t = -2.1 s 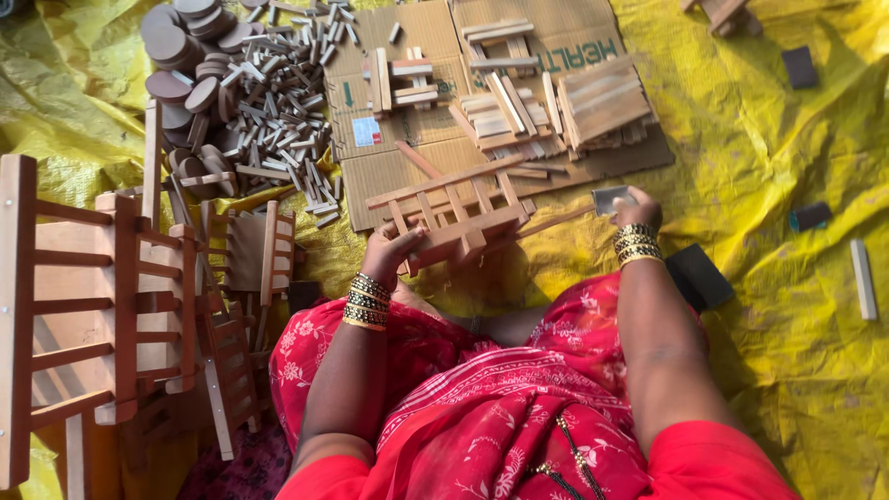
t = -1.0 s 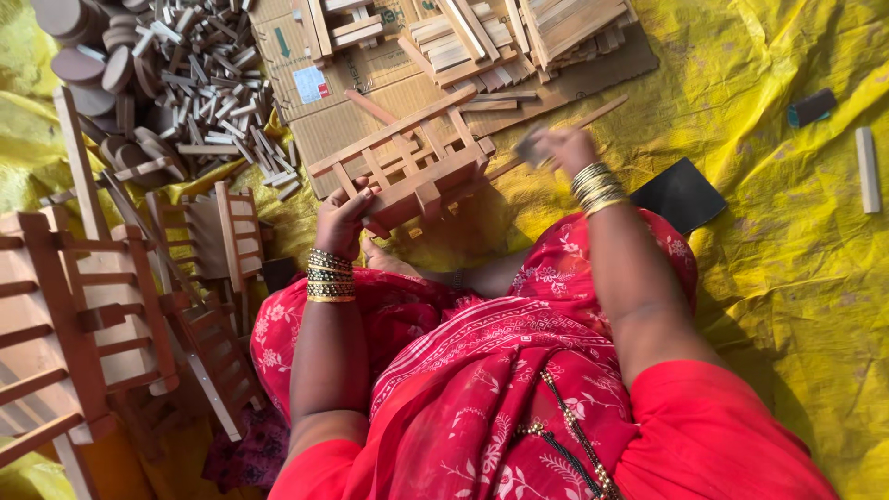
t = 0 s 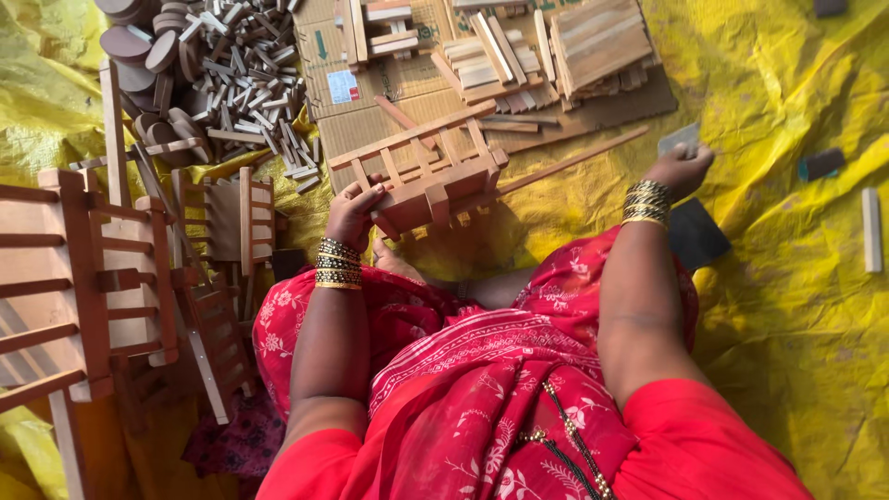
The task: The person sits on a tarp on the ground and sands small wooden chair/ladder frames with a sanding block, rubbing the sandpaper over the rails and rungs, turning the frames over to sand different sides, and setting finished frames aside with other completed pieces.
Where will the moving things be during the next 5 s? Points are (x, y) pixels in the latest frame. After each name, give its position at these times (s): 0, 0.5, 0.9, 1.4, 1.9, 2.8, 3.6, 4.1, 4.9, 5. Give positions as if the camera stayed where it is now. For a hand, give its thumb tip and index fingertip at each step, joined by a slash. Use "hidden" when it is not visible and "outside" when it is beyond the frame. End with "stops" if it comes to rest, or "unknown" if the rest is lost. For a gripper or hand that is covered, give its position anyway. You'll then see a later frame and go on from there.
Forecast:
wooden toy cart frame with long pole: (424, 176) (432, 168) (434, 168) (439, 166) (472, 173) (542, 161) (527, 161) (480, 169) (492, 175) (484, 183)
small grey sandpaper piece: (679, 142) (509, 202) (637, 129) (504, 203) (588, 167) (699, 114) (628, 76) (625, 156) (487, 195) (541, 164)
left hand: (380, 184)/(382, 175) (387, 175)/(391, 165) (390, 168)/(395, 160) (401, 170)/(404, 158) (454, 208)/(446, 186) (520, 261)/(510, 224) (461, 181)/(454, 182) (445, 190)/(438, 190) (457, 204)/(460, 190) (450, 212)/(454, 206)
right hand: (689, 138)/(702, 130) (511, 197)/(512, 186) (642, 114)/(652, 116) (497, 200)/(503, 191) (597, 159)/(596, 147) (674, 141)/(732, 101) (611, 120)/(645, 66) (635, 153)/(644, 125) (491, 188)/(504, 171) (542, 156)/(577, 134)

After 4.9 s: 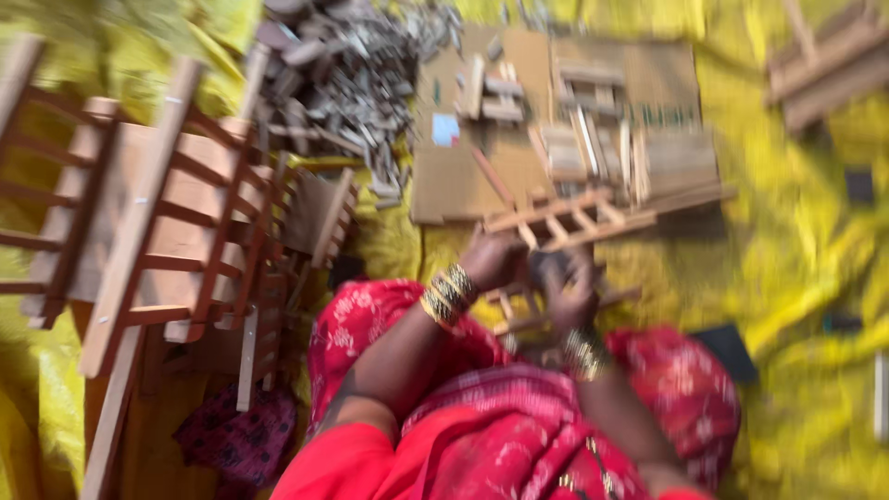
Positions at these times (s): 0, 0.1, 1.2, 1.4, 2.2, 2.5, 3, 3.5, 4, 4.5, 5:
wooden toy cart frame with long pole: (563, 250) (550, 255) (552, 268) (547, 258) (559, 277) (558, 284) (558, 284) (553, 284) (551, 283) (553, 280) (560, 287)
small grey sandpaper piece: (550, 267) (611, 254) (605, 269) (548, 279) (599, 261) (596, 271) (570, 277) (557, 265) (543, 263) (532, 270) (575, 279)
left hand: (521, 266)/(528, 254) (510, 271)/(516, 267) (500, 275)/(511, 269) (493, 274)/(498, 271) (523, 302)/(531, 279) (539, 314)/(535, 249) (522, 321)/(528, 242) (525, 319)/(526, 235) (535, 305)/(519, 229) (506, 263)/(509, 226) (518, 276)/(516, 238)
right hand: (556, 261)/(572, 250) (614, 248)/(652, 238) (616, 268)/(639, 258) (554, 280)/(575, 260) (598, 260)/(599, 252) (601, 282)/(595, 268) (584, 292)/(574, 278) (565, 282)/(558, 264) (551, 276)/(545, 258) (546, 293)/(529, 272) (587, 294)/(576, 271)

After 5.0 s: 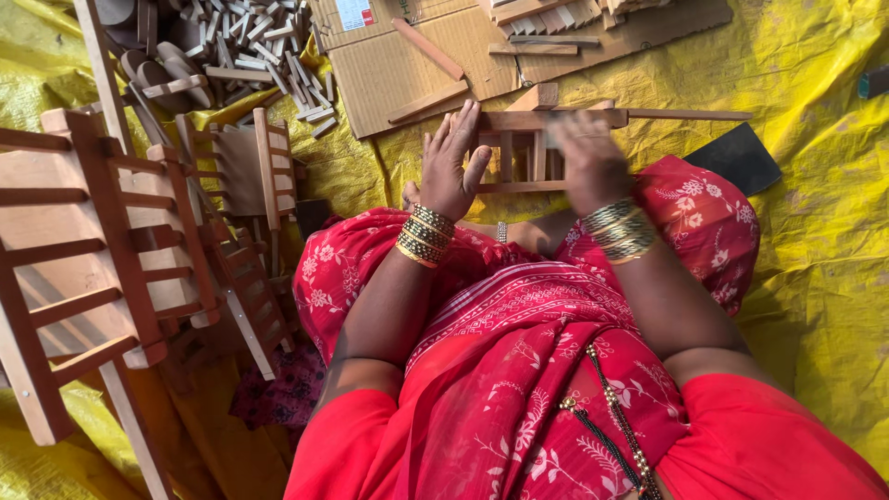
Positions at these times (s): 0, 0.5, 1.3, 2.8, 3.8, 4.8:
wooden toy cart frame with long pole: (539, 147) (532, 146) (529, 145) (520, 141) (518, 142) (529, 128)
small grey sandpaper piece: (557, 129) (539, 88) (540, 99) (524, 80) (531, 86) (544, 62)
left hand: (490, 151)/(475, 107) (491, 158)/(475, 106) (481, 154)/(477, 103) (480, 151)/(476, 99) (484, 149)/(477, 96) (487, 140)/(482, 86)
right hand: (574, 142)/(556, 120) (562, 102)/(545, 69) (561, 123)/(547, 91) (535, 95)/(523, 64) (541, 107)/(533, 76) (558, 80)/(552, 50)

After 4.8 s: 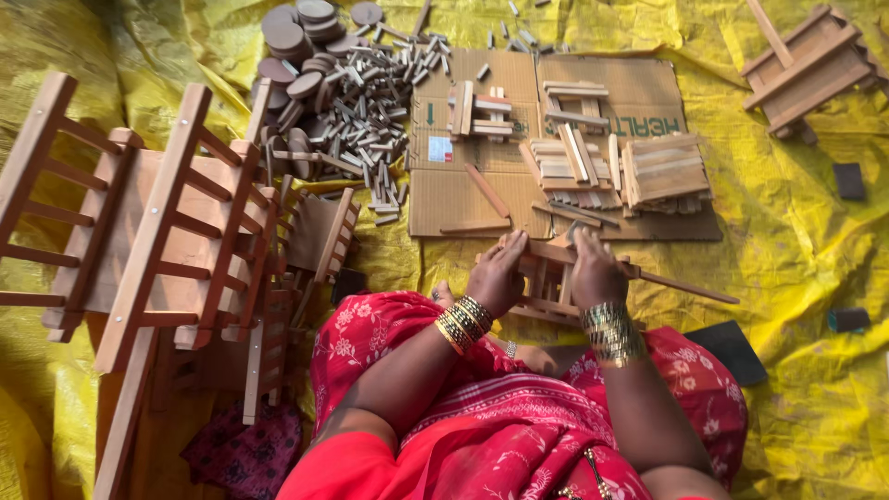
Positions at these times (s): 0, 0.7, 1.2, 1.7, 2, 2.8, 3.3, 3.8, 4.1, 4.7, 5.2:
small grey sandpaper piece: (574, 233) (577, 240) (571, 237) (577, 232) (615, 239) (570, 243) (568, 239) (529, 268) (542, 293) (565, 280) (608, 275)
left hand: (515, 277)/(523, 235) (512, 287)/(520, 245) (513, 287)/(519, 243) (513, 287)/(521, 244) (514, 286)/(523, 244) (512, 289)/(521, 245) (517, 280)/(526, 239) (516, 286)/(513, 239) (514, 292)/(507, 241) (511, 292)/(508, 244) (509, 269)/(496, 239)
right hand: (582, 250)/(581, 227) (585, 259)/(583, 232) (572, 255)/(574, 235) (579, 248)/(581, 224) (615, 250)/(613, 233) (570, 254)/(578, 230) (575, 256)/(577, 231) (554, 288)/(536, 267) (555, 309)/(540, 285) (579, 297)/(569, 278) (611, 285)/(606, 270)

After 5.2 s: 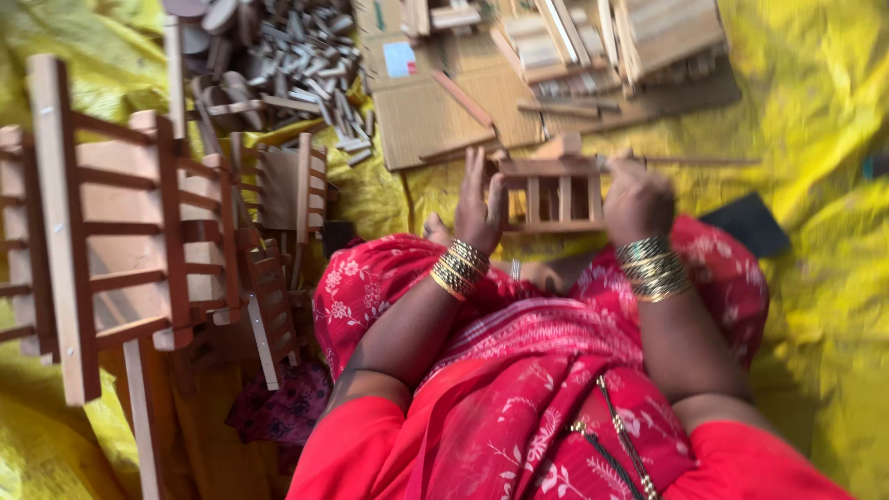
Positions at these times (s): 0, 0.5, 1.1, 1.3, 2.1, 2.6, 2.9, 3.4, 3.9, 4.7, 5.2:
wooden toy cart frame with long pole: (553, 189) (570, 182) (568, 177) (567, 188) (563, 204) (560, 193) (559, 185) (557, 196) (544, 191) (536, 165) (536, 151)
small grey sandpaper piece: (611, 164) (508, 174) (623, 153) (689, 140) (616, 179) (629, 160) (613, 164) (624, 171) (638, 162) (669, 137) (618, 137)
left hand: (500, 179)/(481, 149) (490, 167)/(488, 143) (517, 171)/(490, 139) (512, 168)/(483, 127) (534, 258)/(523, 169) (525, 245)/(515, 160) (532, 234)/(516, 150) (526, 240)/(520, 155) (516, 237)/(508, 148) (518, 202)/(510, 108) (519, 180)/(512, 92)
right hand: (616, 174)/(608, 158) (525, 189)/(507, 171) (640, 174)/(621, 156) (697, 146)/(694, 130) (617, 171)/(619, 155) (629, 152)/(643, 131) (606, 157)/(620, 134) (633, 155)/(646, 146) (635, 146)/(643, 121) (670, 129)/(669, 117) (617, 124)/(612, 114)

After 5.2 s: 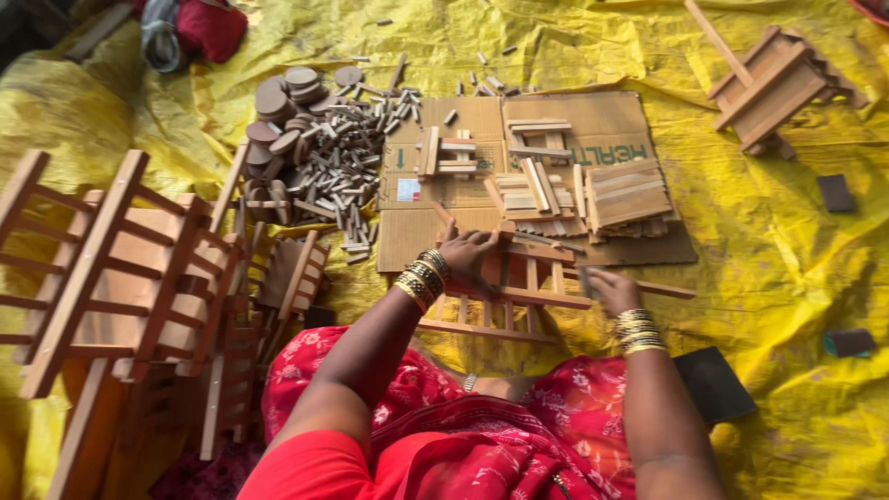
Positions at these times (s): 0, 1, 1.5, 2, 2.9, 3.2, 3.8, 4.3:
small grey sandpaper piece: (589, 283) (659, 286) (683, 293) (604, 283) (677, 295) (586, 281) (599, 281) (678, 296)
right hand: (587, 271)/(584, 263) (649, 261)/(647, 256) (691, 271)/(694, 262) (602, 273)/(597, 263) (688, 275)/(685, 266) (593, 278)/(588, 267) (602, 275)/(599, 263) (654, 276)/(654, 273)

